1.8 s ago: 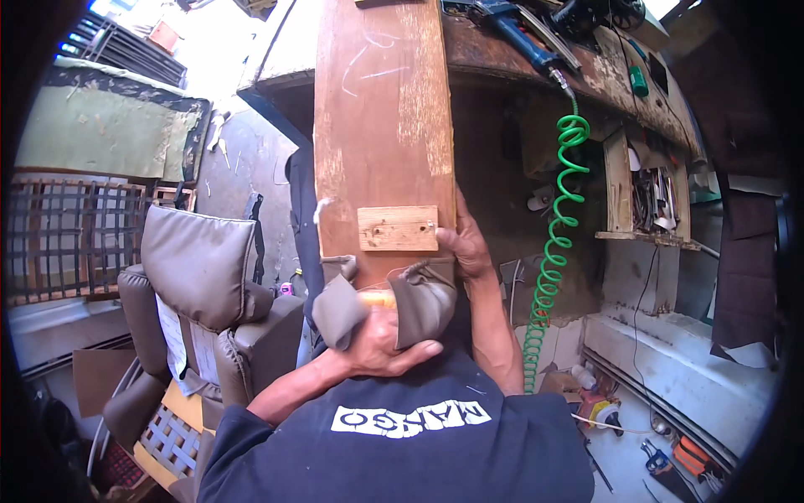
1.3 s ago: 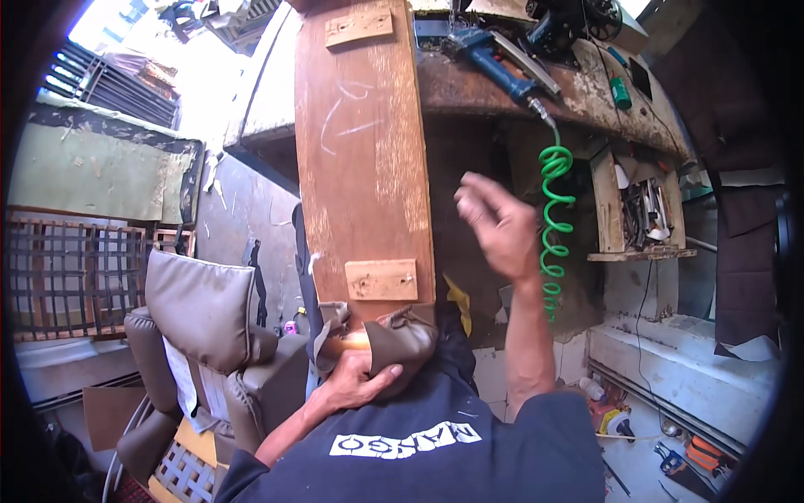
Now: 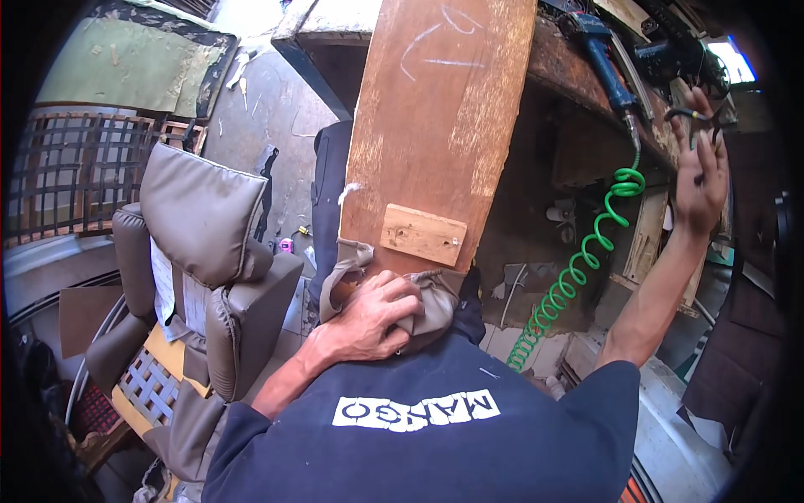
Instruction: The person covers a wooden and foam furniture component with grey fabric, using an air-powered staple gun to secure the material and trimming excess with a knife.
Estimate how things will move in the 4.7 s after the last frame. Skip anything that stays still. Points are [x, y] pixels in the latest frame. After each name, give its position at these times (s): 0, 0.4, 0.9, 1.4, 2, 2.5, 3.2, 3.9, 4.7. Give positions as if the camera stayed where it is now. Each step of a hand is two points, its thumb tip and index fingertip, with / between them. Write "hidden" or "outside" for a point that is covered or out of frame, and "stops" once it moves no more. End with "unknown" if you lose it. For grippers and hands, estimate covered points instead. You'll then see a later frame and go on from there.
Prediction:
small pliers with black and yellow handles: [691, 119] [479, 286] [457, 292] [453, 287] [448, 286] [453, 288] [452, 293] [446, 294] [437, 282]
left hand: [397, 330]/[416, 312] [405, 331]/[423, 285] [410, 329]/[418, 298] [408, 322]/[408, 298] [397, 315]/[398, 298] [399, 318]/[401, 298] [411, 310]/[415, 287] [415, 312]/[413, 297] [408, 303]/[403, 290]
right hand: [703, 133]/[694, 102] [480, 304]/[497, 303] [464, 311]/[484, 312] [471, 305]/[477, 297] [447, 294]/[468, 296] [450, 298]/[469, 297] [467, 315]/[471, 308] [460, 317]/[469, 312] [443, 298]/[459, 296]

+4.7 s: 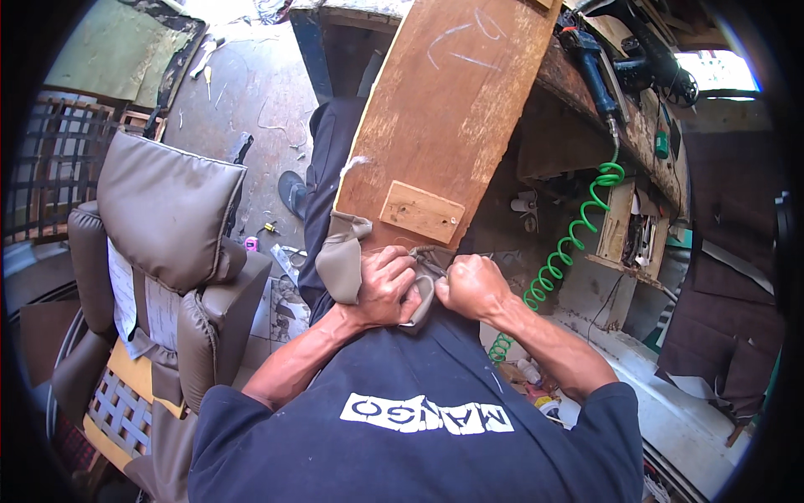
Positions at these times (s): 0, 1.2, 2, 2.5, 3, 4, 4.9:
wooden panel with foam padding: [446, 116] [445, 112] [445, 113] [448, 112] [447, 101] [468, 118] [454, 88]
grey upholstery fabric: [416, 293] [416, 289] [422, 289] [417, 290] [422, 295] [467, 325] [478, 314]
small pliers with black and yellow handles: [436, 269] [443, 264] [436, 265] [439, 267] [662, 223] hidden hidden
left hand: [413, 291]/[408, 278] [398, 285]/[398, 279] [407, 283]/[408, 278] [401, 275]/[399, 270] [432, 272]/[407, 248] [457, 289]/[494, 285] [469, 296]/[493, 281]
right hand: [444, 284]/[457, 282] [443, 275]/[454, 284] [437, 273]/[455, 281] [440, 279]/[462, 276] [656, 216]/[654, 227] [501, 318]/[505, 304] [497, 164]/[496, 175]

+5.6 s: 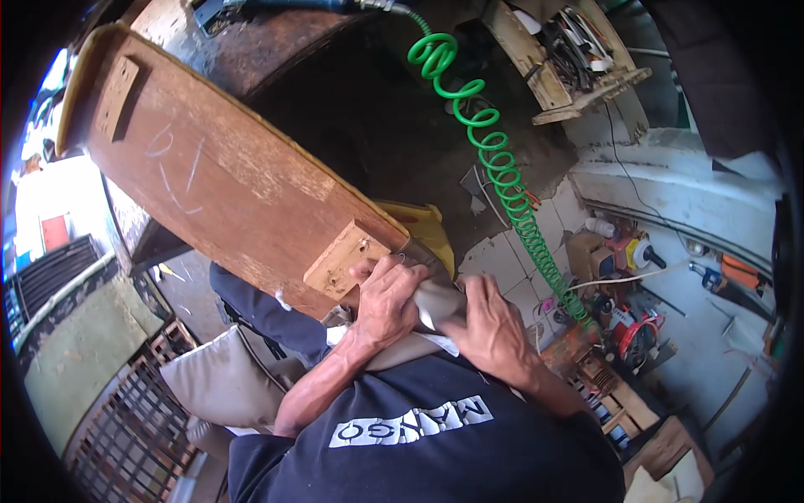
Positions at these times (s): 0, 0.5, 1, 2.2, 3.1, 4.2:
wooden panel with foam padding: [232, 189] [220, 187] [232, 176] [272, 186] [268, 182] [230, 180]
grey upholstery fabric: [430, 321] [430, 322] [426, 316] [413, 334] [410, 334] [395, 335]
blue pneumatic staple gun: [295, 5] [295, 5] [295, 5] [456, 236] [428, 300] [577, 27]
left hand: [410, 295]/[428, 271] [422, 311]/[425, 285] [425, 310]/[420, 282] [380, 325]/[387, 305] [378, 310]/[373, 306] [349, 310]/[357, 294]
right hand: [439, 323]/[463, 286] [460, 348]/[484, 339] [448, 345]/[464, 296] [479, 277]/[470, 249] [454, 302]/[418, 282] [576, 39]/[585, 21]

